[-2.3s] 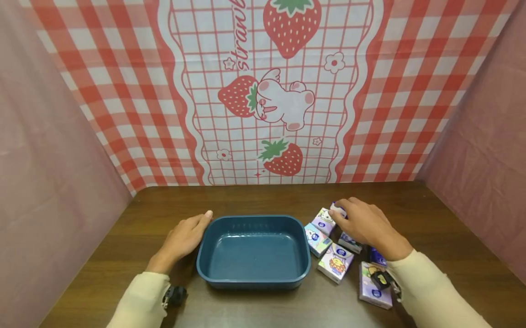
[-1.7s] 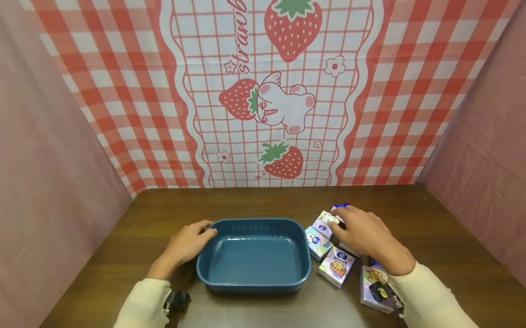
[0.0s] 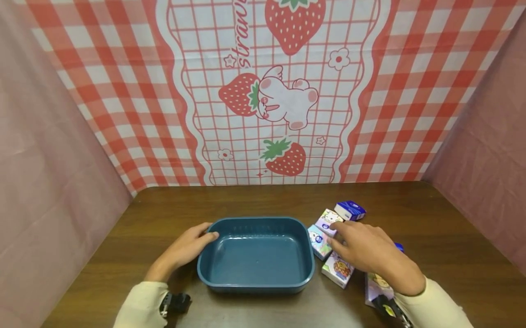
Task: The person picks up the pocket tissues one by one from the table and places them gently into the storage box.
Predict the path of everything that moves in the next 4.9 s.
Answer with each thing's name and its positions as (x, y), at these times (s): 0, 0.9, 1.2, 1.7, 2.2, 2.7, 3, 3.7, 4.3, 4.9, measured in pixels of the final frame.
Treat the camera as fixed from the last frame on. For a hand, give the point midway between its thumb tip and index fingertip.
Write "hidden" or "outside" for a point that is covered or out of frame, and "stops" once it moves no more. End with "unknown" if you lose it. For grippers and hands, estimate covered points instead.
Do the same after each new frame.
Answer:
right hand: (331, 235) (331, 242) (329, 249) (331, 256) (333, 264) (333, 267) (331, 270) (332, 266) (329, 267) (327, 266)

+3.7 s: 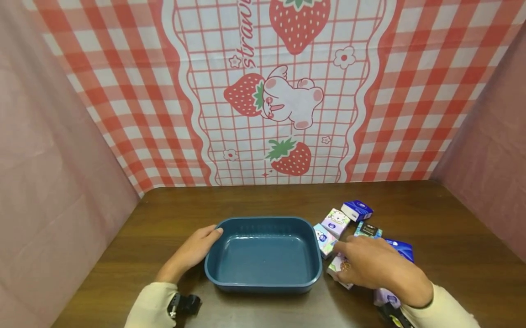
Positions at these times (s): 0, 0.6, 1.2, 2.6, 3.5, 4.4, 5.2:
lavender tissue pack with orange cartoon print: (340, 270) (339, 270) (337, 268) (336, 256) (333, 238) (330, 233) (322, 232)
right hand: (339, 266) (336, 267) (334, 266) (331, 249) (331, 231) (328, 227) (321, 223)

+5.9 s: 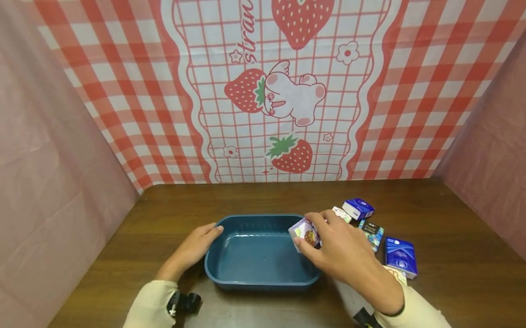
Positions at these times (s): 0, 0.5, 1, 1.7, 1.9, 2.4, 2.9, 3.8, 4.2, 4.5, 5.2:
lavender tissue pack with orange cartoon print: (305, 234) (294, 240) (283, 246) (276, 251) (275, 250) (268, 252) (265, 256) (258, 259) (256, 258) stops
right hand: (305, 229) (293, 234) (282, 241) (274, 246) (273, 245) (266, 247) (263, 250) (256, 253) (254, 250) (253, 252) (251, 255)

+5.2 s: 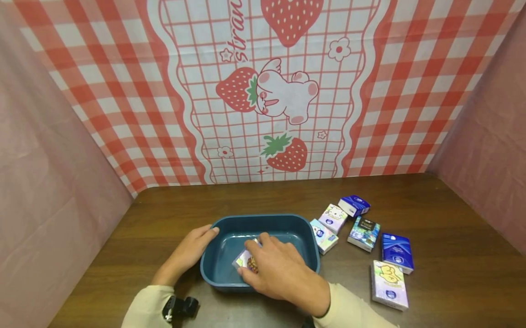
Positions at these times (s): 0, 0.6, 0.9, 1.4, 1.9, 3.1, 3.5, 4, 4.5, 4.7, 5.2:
right hand: (247, 256) (247, 256) (248, 256) (250, 255) (252, 252) (266, 244) (276, 243) (282, 244) (286, 244) (289, 242) (299, 234)

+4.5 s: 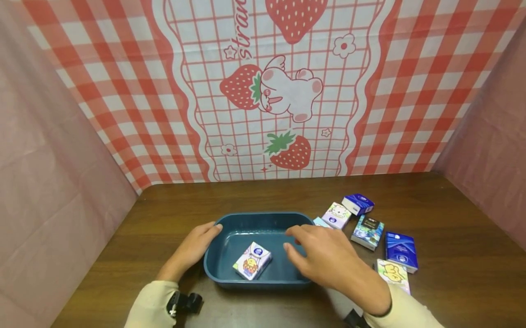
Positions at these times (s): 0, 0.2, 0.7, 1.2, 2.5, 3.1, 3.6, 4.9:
right hand: (289, 241) (292, 239) (302, 232) (313, 226) (336, 220) (352, 215) (365, 217) (386, 226)

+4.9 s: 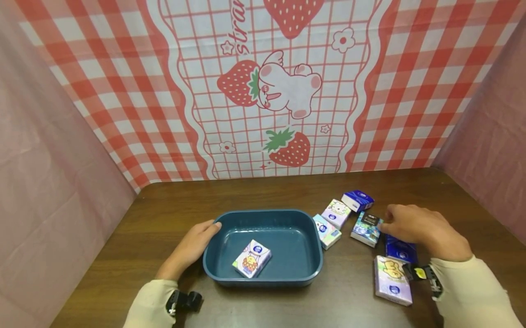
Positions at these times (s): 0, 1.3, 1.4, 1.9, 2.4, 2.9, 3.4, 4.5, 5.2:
dark blue tissue pack: (401, 250) (401, 250) (401, 250) (401, 250) (401, 250) (400, 249) (399, 248) (395, 242) (392, 241)

